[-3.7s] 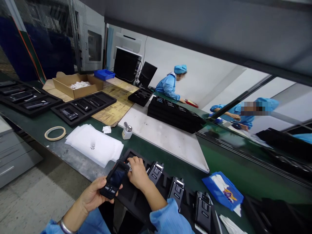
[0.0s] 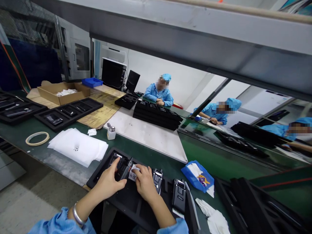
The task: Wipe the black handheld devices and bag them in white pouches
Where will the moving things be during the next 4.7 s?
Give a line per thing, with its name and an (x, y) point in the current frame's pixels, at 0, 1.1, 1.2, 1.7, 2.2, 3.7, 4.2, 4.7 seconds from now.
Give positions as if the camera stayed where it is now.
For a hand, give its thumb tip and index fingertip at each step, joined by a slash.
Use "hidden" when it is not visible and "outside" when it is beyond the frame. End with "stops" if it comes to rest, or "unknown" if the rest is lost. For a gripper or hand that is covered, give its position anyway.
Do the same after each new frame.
black handheld device: (125, 169) (137, 179) (138, 179) (141, 174) stops
black handheld device: (157, 180) (157, 180) (157, 180) (157, 180) (157, 180) (154, 203) (158, 205) (157, 216)
left hand: (124, 179)/(120, 158) (131, 179)/(136, 182) (132, 185)/(135, 187) (133, 194)/(125, 175) (142, 177)/(137, 158) (156, 226)/(164, 194) (161, 214)/(167, 188) (168, 188)/(162, 188)
right hand: (140, 179)/(132, 172) (158, 202)/(153, 196) (158, 202)/(154, 197) (162, 201)/(157, 195) (163, 202)/(157, 195) (149, 218)/(170, 202) unknown

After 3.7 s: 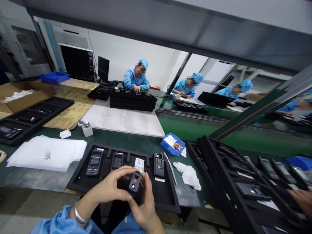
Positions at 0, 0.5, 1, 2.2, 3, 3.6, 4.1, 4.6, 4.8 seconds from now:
black handheld device: (135, 182) (136, 184) (140, 192) (141, 172) stops
black handheld device: (159, 165) (159, 165) (159, 165) (159, 165) (166, 187) (173, 201) (162, 181) (159, 176) (159, 174)
left hand: (132, 202)/(138, 173) (134, 191)/(139, 167) (143, 166)/(140, 168) (143, 156)/(141, 156) (165, 163)/(161, 166) (175, 190)/(187, 190) (164, 162)/(158, 162) (159, 159)/(156, 161) (159, 159)/(156, 160)

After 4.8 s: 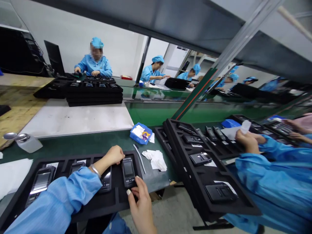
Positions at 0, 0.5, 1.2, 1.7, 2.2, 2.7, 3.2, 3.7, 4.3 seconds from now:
small white wipe: hidden hidden (157, 157) (143, 155) (130, 178) (123, 161) (123, 174) (128, 175) (130, 177)
left hand: (125, 156)/(123, 158) (109, 204)/(116, 203) (105, 213)/(114, 212) (132, 216)/(135, 191) (135, 212)/(137, 188) (134, 211)/(136, 187) stops
right hand: (132, 191)/(134, 178) (163, 167)/(167, 165) (156, 158)/(156, 155) (146, 155)/(143, 155) (133, 172)/(127, 172) (130, 166)/(123, 167) (128, 170)/(123, 172) (130, 173)/(124, 176) (135, 173)/(129, 175)

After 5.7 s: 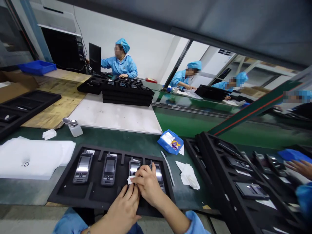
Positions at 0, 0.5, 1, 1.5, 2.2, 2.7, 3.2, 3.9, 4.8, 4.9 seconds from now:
small white wipe: (131, 179) (138, 180) (136, 162) (133, 161) (108, 158) (105, 176) (112, 165) (105, 163) (84, 157) (83, 165)
left hand: (141, 216)/(140, 190) (140, 214)/(141, 190) (142, 214)/(141, 190) (141, 213)/(140, 189) (114, 205)/(111, 183) (114, 206)/(112, 184) (113, 203)/(112, 183) (112, 206)/(110, 184) (82, 196)/(84, 180) (83, 196)/(84, 180)
right hand: (135, 172)/(127, 173) (142, 180)/(133, 181) (140, 163)/(134, 164) (139, 166)/(133, 166) (115, 162)/(107, 164) (110, 170)/(99, 171) (119, 168)/(110, 168) (111, 167)/(103, 170) (91, 159)/(82, 161) (89, 165)/(79, 168)

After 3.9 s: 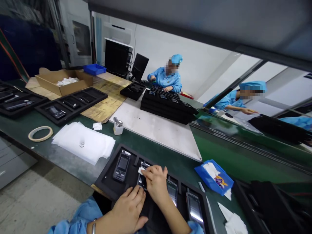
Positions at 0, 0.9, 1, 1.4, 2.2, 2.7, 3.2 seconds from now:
small white wipe: (142, 170) (124, 156) (123, 164) (125, 155) (124, 155) (130, 159) (123, 170)
left hand: (147, 219)/(147, 195) (120, 193)/(124, 179) stops
right hand: (148, 177)/(139, 176) (130, 161)/(123, 159) (128, 166)/(120, 165) (128, 156)/(121, 155) (128, 160)/(120, 159) (134, 160)/(125, 157) (128, 170)/(119, 172)

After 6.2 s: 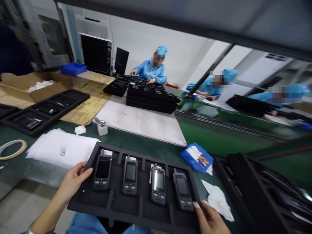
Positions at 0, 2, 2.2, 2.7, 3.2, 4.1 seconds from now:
black handheld device: (102, 172) (112, 180) (120, 196) (98, 190) (103, 189) (99, 179)
black foam tray: (141, 189) (149, 171) stops
white pouch: (64, 150) (64, 150) (64, 150) (64, 150) (64, 154) (59, 170)
left hand: (95, 167)/(94, 166) (110, 185)/(107, 165) (113, 199)/(120, 175) (92, 184)/(97, 170) (83, 160)/(85, 162) (80, 169)/(82, 172)
right hand: (196, 202)/(197, 201) (173, 192)/(185, 175) (132, 208)/(137, 176) (107, 194)/(105, 178) (107, 198)/(112, 180) (98, 187)/(109, 172)

